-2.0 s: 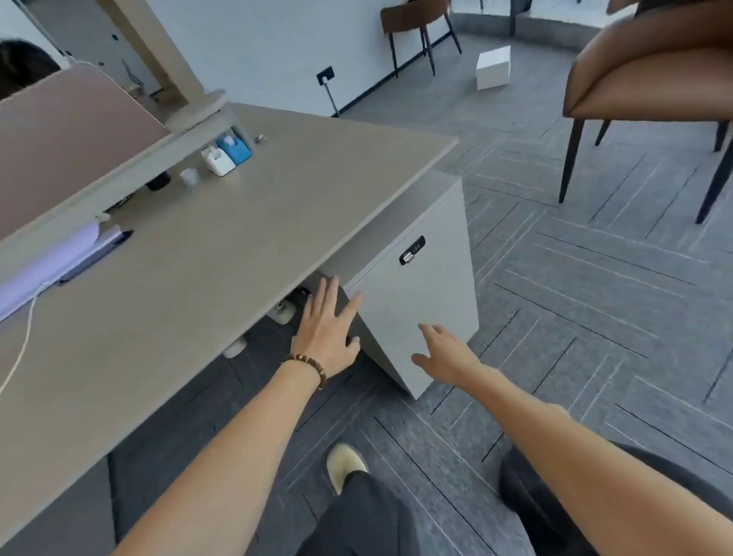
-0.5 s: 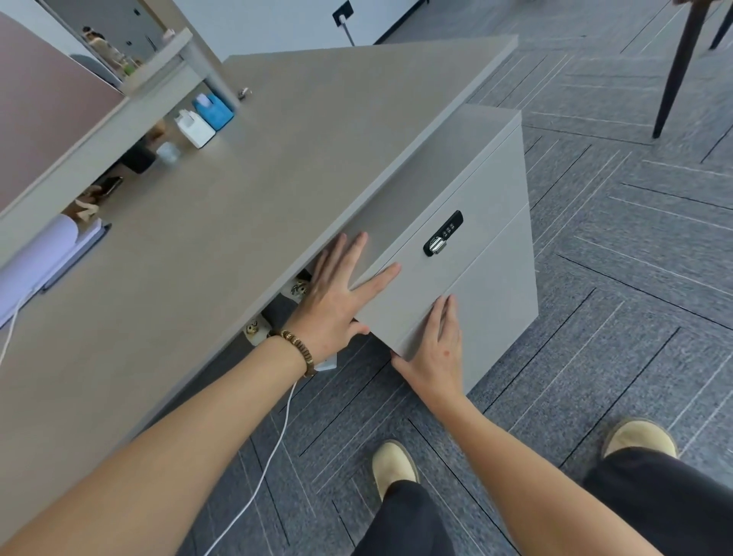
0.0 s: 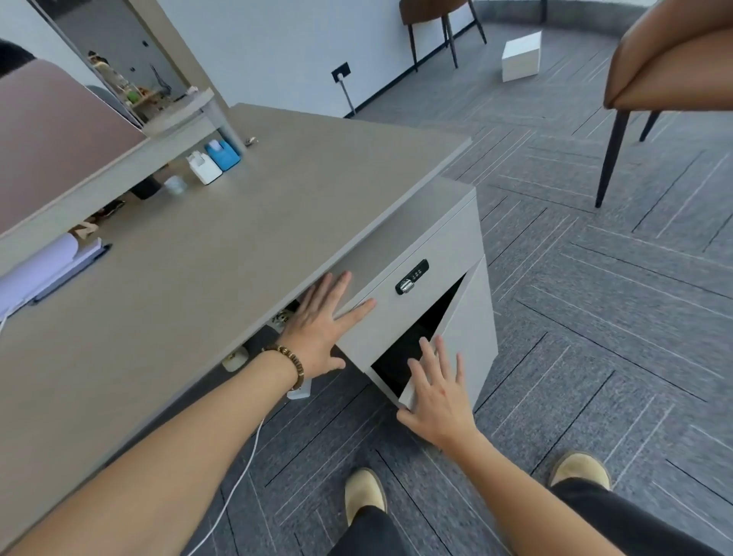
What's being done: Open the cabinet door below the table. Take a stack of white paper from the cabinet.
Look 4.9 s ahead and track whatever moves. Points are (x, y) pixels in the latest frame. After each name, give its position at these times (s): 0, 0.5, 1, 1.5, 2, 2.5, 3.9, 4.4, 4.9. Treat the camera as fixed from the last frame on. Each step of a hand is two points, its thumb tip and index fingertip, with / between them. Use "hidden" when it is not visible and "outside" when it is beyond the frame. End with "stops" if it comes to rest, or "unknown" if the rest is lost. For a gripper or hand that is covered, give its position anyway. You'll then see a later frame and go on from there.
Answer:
grey cabinet door: (462, 338) (499, 370) (543, 354) (567, 332) (545, 322) stops
stack of white paper: hidden (422, 359) (422, 359) (422, 359) (422, 359) (422, 359) (428, 361) (441, 374) (440, 378)
left hand: (345, 360)/(373, 293) (393, 388)/(380, 300) (397, 389)/(383, 296) (406, 373)/(381, 290) (451, 378)/(422, 343) (447, 375)/(412, 358) (451, 383)/(412, 381) (462, 406)/(431, 400) (442, 401)/(418, 406)
right hand: (401, 413)/(412, 367) (469, 419)/(491, 400) (527, 375)/(546, 335) (541, 345)/(565, 297) (479, 355)/(480, 320) (464, 360)/(467, 337) (455, 369)/(460, 344) (474, 384)/(487, 372) (467, 380)/(477, 379)

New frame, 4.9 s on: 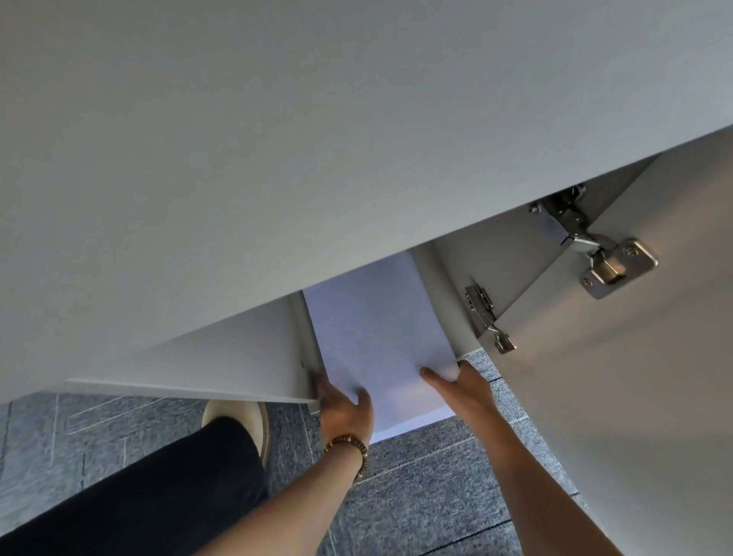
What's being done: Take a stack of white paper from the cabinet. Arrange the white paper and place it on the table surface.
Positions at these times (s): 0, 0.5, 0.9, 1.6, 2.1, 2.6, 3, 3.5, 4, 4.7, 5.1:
stack of white paper: (379, 344) (380, 352) (392, 391) hidden hidden hidden hidden hidden hidden hidden hidden
left hand: (362, 386)/(322, 373) (368, 387)/(338, 384) (368, 425)/(346, 407) unknown
right hand: (420, 369)/(437, 368) (411, 389)/(427, 373) (423, 431)/(441, 394) unknown

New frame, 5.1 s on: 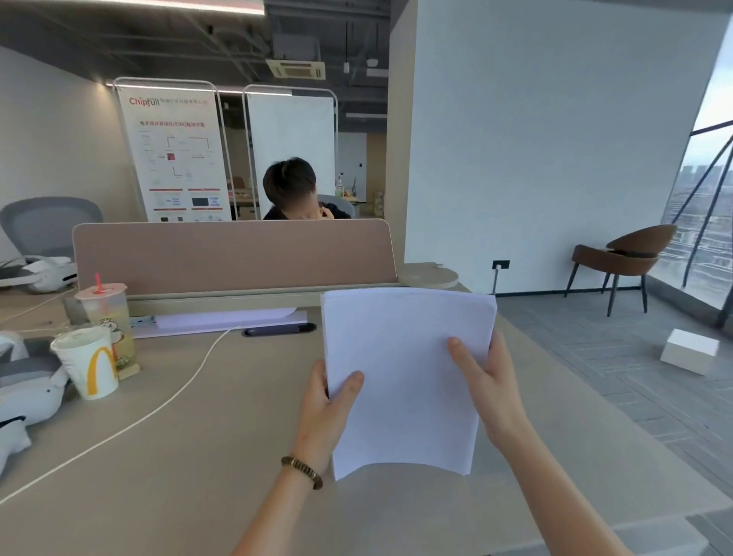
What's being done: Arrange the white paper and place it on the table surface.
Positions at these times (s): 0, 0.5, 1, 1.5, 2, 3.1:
stack of white paper: (407, 378) (403, 374) (416, 368) (468, 341) (480, 353) (493, 358)
left hand: (360, 376)/(350, 360) (369, 427)/(358, 404) (381, 413)/(370, 390) (442, 383)/(433, 367) (467, 379)/(459, 369) (472, 368)/(453, 369)
right hand: (451, 339)/(458, 326) (437, 407)/(449, 386) (445, 422)/(454, 396) (501, 388)/(513, 378) (515, 372)/(523, 356) (520, 364)/(533, 358)

